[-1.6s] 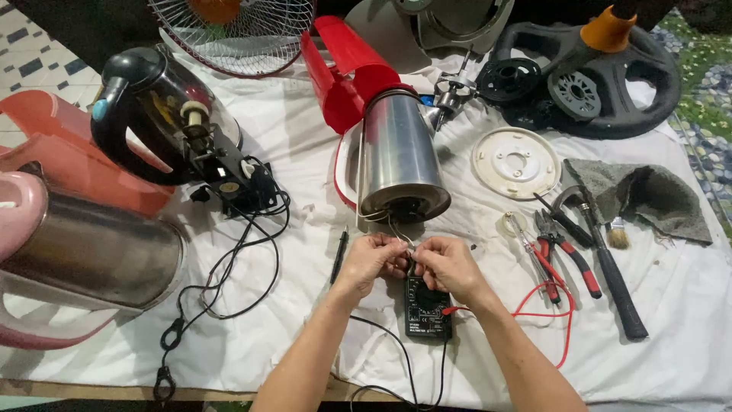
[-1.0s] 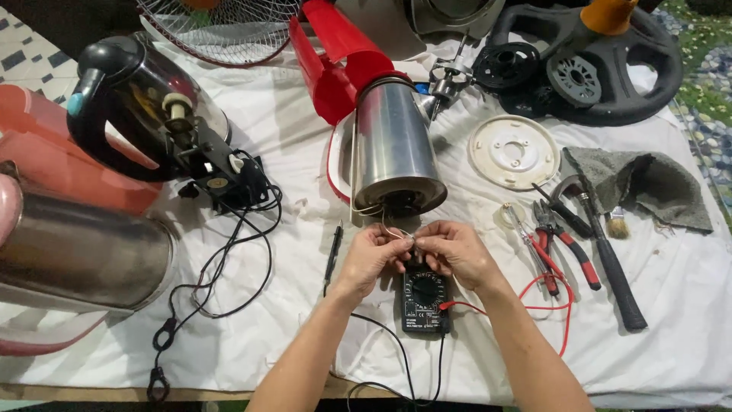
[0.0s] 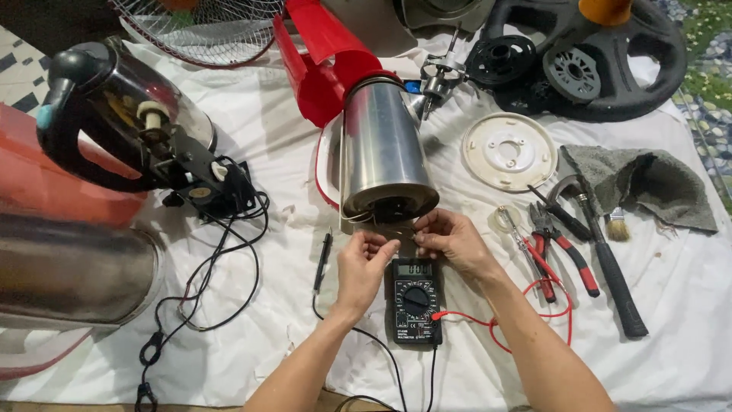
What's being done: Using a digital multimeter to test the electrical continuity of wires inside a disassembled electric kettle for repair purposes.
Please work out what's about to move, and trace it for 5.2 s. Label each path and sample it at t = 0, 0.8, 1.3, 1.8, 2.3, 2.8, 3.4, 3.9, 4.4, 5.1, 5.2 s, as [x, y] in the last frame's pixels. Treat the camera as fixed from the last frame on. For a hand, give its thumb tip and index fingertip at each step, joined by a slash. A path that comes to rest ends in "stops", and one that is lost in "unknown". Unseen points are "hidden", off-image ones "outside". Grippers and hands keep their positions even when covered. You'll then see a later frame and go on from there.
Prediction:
thin white kettle wires: [397, 232] [393, 234] [395, 234] [392, 234] [390, 236] [388, 235] [387, 235] [388, 241] [377, 239] stops
left hand: [398, 242]/[384, 241] [410, 249]/[404, 245] [393, 239]/[376, 242] [414, 253]/[414, 249] [398, 243]/[404, 249] [404, 247]/[401, 247] [404, 247]/[400, 248] [401, 247]/[384, 245] [397, 240]/[397, 256] [401, 248]/[396, 254] [399, 246]/[395, 253]
right hand: [413, 239]/[416, 225] [410, 243]/[416, 229] [412, 240]/[415, 226] [413, 239]/[414, 229] [403, 248]/[400, 248] [408, 244]/[410, 245] [406, 245]/[409, 247] [415, 241]/[415, 246] [405, 256]/[406, 263] [404, 250]/[408, 257] [409, 244]/[407, 246]

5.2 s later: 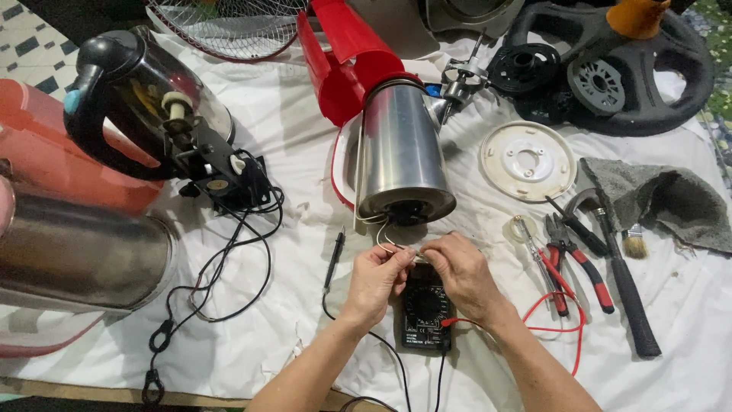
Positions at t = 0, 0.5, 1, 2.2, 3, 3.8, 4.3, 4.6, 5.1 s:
left hand: [413, 249]/[409, 256] [417, 249]/[414, 255] [418, 251]/[416, 254] [417, 252]/[416, 251] [420, 264]/[418, 263] [411, 250]/[408, 251] stops

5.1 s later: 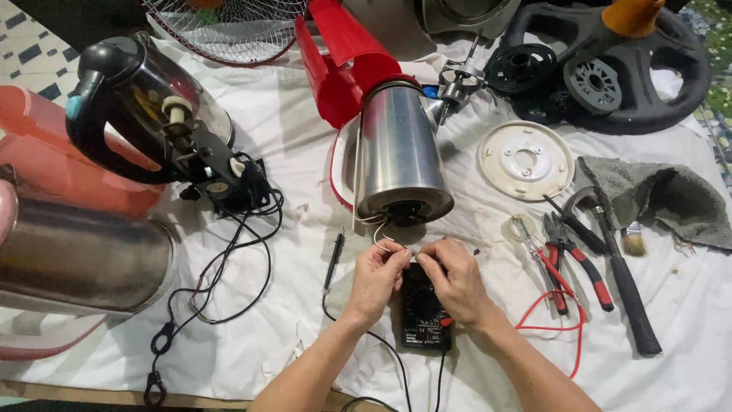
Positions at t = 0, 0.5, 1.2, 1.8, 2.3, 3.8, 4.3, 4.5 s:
left hand: [410, 250]/[407, 255] [412, 261]/[413, 259] [410, 251]/[406, 245] [409, 248]/[405, 240] [408, 249]/[407, 237] [415, 249]/[410, 250] stops
right hand: [419, 254]/[418, 258] [418, 242]/[416, 245] [425, 239]/[419, 237] [409, 257]/[410, 258] [410, 255]/[412, 254] [423, 247]/[418, 252] [419, 249]/[416, 248] [414, 252]/[412, 251]

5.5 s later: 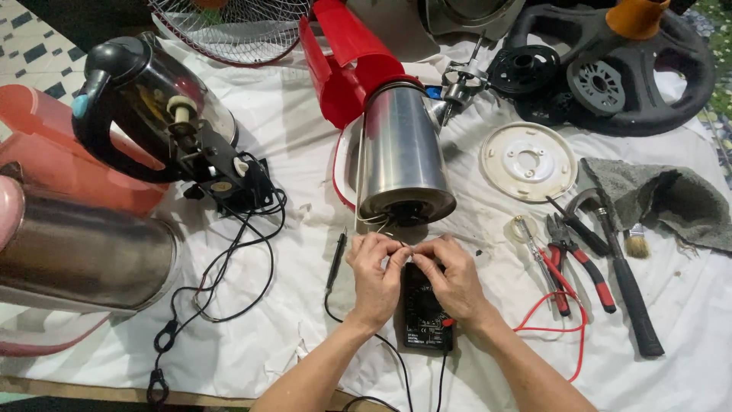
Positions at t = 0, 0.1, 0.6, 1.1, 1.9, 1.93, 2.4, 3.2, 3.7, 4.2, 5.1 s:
left hand: [410, 246]/[407, 255] [411, 248]/[407, 256] [413, 249]/[410, 253] [410, 250]/[408, 256] [411, 248]/[411, 254] [410, 248]/[410, 254] [411, 250]/[412, 254] [423, 260]/[417, 260] [411, 251]/[407, 258] stops
right hand: [413, 253]/[412, 253] [415, 252]/[412, 256] [416, 252]/[414, 253] [416, 251]/[414, 256] [419, 253]/[417, 254] [418, 253]/[417, 255] [416, 254]/[418, 255] [424, 241]/[420, 246] [420, 248]/[418, 245] stops

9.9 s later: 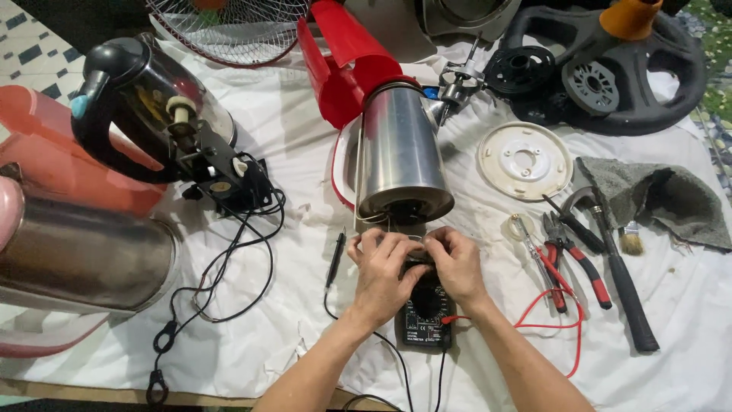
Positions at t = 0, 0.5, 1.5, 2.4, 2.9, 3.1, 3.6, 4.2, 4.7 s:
left hand: [427, 266]/[420, 249] [432, 266]/[427, 259] [417, 250]/[417, 250] stops
right hand: [427, 238]/[424, 241] [426, 236]/[424, 242] [419, 239]/[417, 243] [418, 249]/[415, 248] [416, 246]/[421, 251] [418, 248]/[421, 256] stops

